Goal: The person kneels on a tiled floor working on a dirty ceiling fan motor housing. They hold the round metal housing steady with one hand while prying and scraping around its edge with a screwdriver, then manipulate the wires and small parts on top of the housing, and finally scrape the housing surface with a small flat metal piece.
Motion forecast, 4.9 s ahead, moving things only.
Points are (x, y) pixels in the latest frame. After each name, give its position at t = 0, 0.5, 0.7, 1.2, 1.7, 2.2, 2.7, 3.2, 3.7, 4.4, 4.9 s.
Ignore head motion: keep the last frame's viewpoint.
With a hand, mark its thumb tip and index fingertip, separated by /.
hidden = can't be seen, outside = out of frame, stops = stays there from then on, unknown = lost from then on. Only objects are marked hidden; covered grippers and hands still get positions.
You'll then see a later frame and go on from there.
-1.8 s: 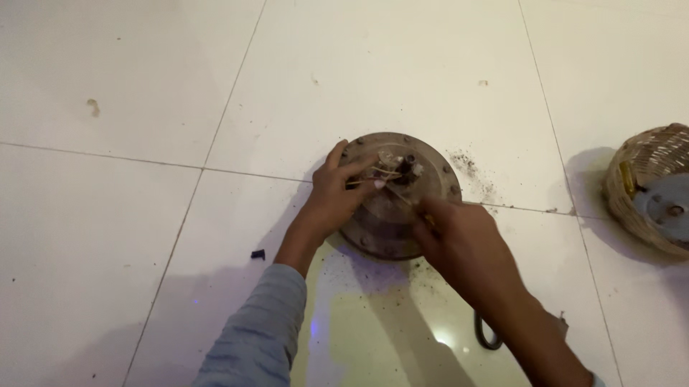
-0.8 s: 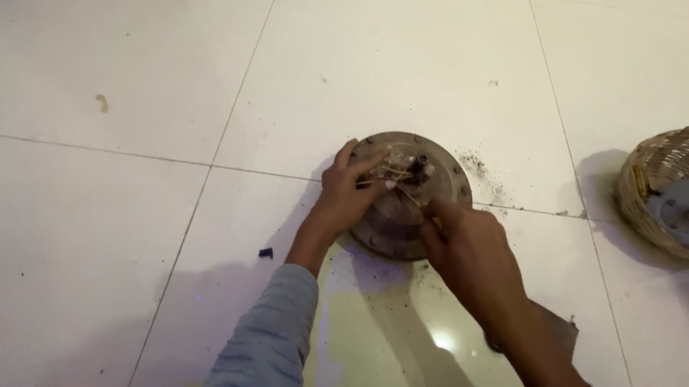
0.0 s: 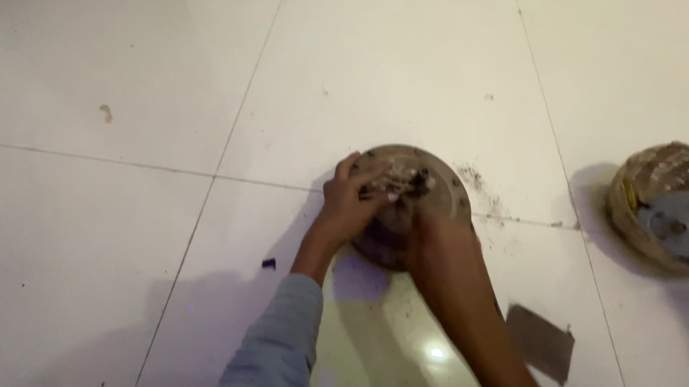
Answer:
yellow-handled screwdriver: (433, 229) (434, 230) (441, 235) (437, 222) (443, 236) (504, 225) (465, 226) (473, 238) (457, 246) (443, 259) (440, 246)
left hand: (392, 198)/(388, 167) (397, 202)/(388, 161) (397, 198)/(384, 156) (394, 196)/(380, 157) (389, 197)/(372, 155) (387, 194)/(339, 162) (355, 166)/(347, 179) (437, 233)/(354, 166) (431, 237)/(356, 172) (420, 246)/(361, 167) (417, 254)/(364, 167)
right hand: (411, 218)/(417, 224) (430, 243)/(434, 231) (438, 244)/(440, 229) (434, 230)/(439, 226) (439, 232)/(443, 222) (492, 235)/(496, 238) (462, 234)/(463, 228) (472, 246)/(473, 244) (455, 254)/(457, 257) (449, 262)/(452, 265) (448, 251)/(453, 255)

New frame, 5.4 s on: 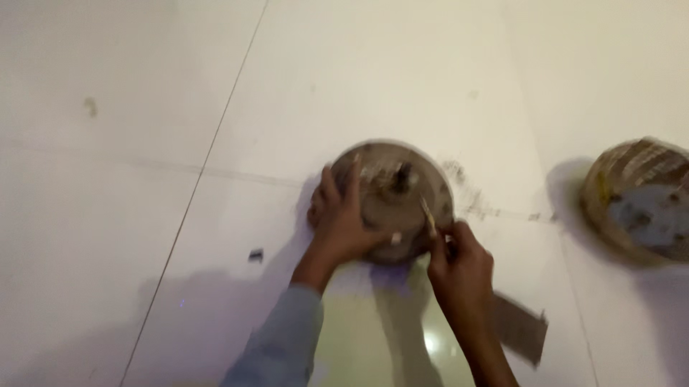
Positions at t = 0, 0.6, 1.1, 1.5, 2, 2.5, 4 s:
yellow-handled screwdriver: (433, 228) (404, 254) (505, 210) stops
flat brown rectangular scraping piece: (518, 328) (518, 328) (506, 321) (519, 256) (432, 236) (432, 228) (439, 202)
left hand: (398, 240)/(354, 157) (394, 242)/(356, 153) (387, 240)/(352, 149) (393, 239)/(354, 154) (394, 233)/(351, 150) (409, 231)/(352, 149) (403, 230)/(357, 155)
right hand: (431, 249)/(432, 244) (427, 258)/(432, 256) (498, 323)/(513, 287) (525, 248)/(524, 238) (403, 226)/(432, 194) (418, 249)/(421, 212) (419, 227)/(417, 201)

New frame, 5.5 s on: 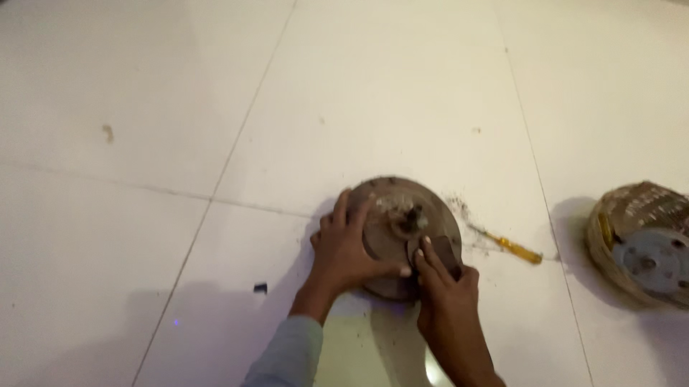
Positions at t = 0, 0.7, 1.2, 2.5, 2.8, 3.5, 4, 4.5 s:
flat brown rectangular scraping piece: (435, 258) (440, 241) (446, 233) (478, 261) (476, 256) (436, 231) (440, 255) (424, 247)
left hand: (405, 280)/(371, 199) (403, 269)/(370, 189) (397, 274)/(364, 195) (398, 277)/(366, 190) (411, 272)/(357, 187) (412, 268)/(376, 187) (378, 268)/(387, 183) (411, 270)/(375, 194)
right hand: (432, 263)/(424, 229) (427, 280)/(421, 242) (432, 275)/(418, 247) (487, 261)/(470, 245) (503, 251)/(473, 239) (430, 252)/(431, 223) (445, 269)/(444, 247) (434, 275)/(423, 247)

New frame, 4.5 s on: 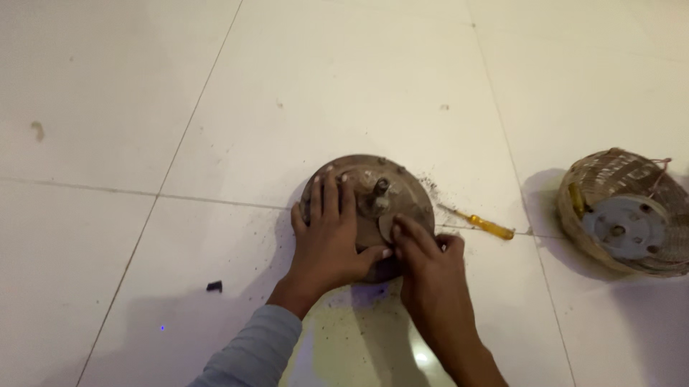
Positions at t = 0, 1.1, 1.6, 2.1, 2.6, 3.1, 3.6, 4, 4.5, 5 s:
flat brown rectangular scraping piece: (396, 230) (411, 217) (407, 212) (388, 234) (397, 225) (407, 216) (412, 218) (414, 210) (419, 205) (429, 206)
left hand: (386, 255)/(345, 181) (388, 250)/(352, 174) (382, 246)/(349, 174) (382, 238)/(346, 173) (384, 245)/(351, 170) (382, 244)/(352, 173) (381, 252)/(351, 180) (389, 246)/(357, 177) stops
right hand: (409, 257)/(396, 230) (406, 249)/(400, 218) (402, 245)/(392, 214) (400, 251)/(389, 223) (399, 245)/(391, 216) (401, 254)/(392, 236) (399, 257)/(396, 219) (416, 254)/(401, 227) (416, 259)/(406, 235) (420, 247)/(404, 226)

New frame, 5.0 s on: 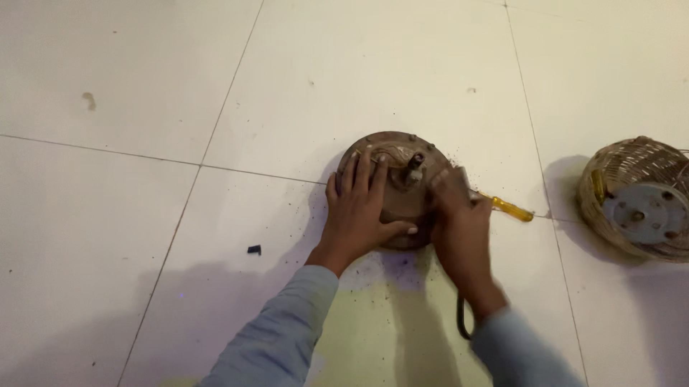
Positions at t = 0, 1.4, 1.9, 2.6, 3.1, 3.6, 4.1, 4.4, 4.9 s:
flat brown rectangular scraping piece: (450, 187) (415, 209) (458, 190) (481, 218) (446, 204) (426, 207) (439, 182) (435, 174) (436, 172)
left hand: (414, 224)/(383, 154) (407, 223)/(378, 152) (407, 231)/(376, 155) (409, 238)/(371, 157) (396, 192)/(367, 156) (373, 150)/(366, 139) (391, 217)/(348, 178) (397, 242)/(343, 191) (407, 246)/(345, 195)
right hand: (438, 225)/(424, 205) (433, 236)/(415, 203) (448, 226)/(434, 205) (494, 217)/(478, 207) (445, 224)/(441, 198) (422, 236)/(421, 206) (424, 206)/(419, 180) (427, 197)/(420, 174) (428, 196)/(420, 172)

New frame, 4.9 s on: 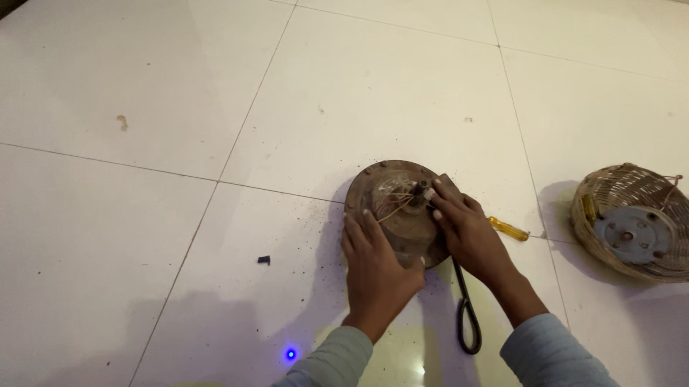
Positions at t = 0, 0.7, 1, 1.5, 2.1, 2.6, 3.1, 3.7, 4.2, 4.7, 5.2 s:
flat brown rectangular scraping piece: (444, 195) (470, 196) (459, 219) (443, 219) (440, 219) (437, 228) (422, 234) (412, 235) (430, 228) (408, 233) (412, 235)
left hand: (418, 262)/(361, 213) (418, 257)/(360, 210) (413, 256)/(362, 192) (414, 252)/(369, 184) (413, 252)/(371, 192) (411, 250)/(373, 188) (406, 245)/(373, 188) (400, 244)/(372, 185) (406, 249)/(373, 189) (395, 251)/(372, 190) (397, 249)/(372, 191)
right hand: (437, 216)/(429, 194) (470, 211)/(466, 192) (473, 230)/(462, 218) (430, 244)/(433, 218) (424, 244)/(429, 221) (425, 252)/(422, 223) (421, 255)/(417, 230) (424, 264)/(410, 236) (420, 254)/(416, 229) (418, 264)/(403, 236) (421, 265)/(408, 235)

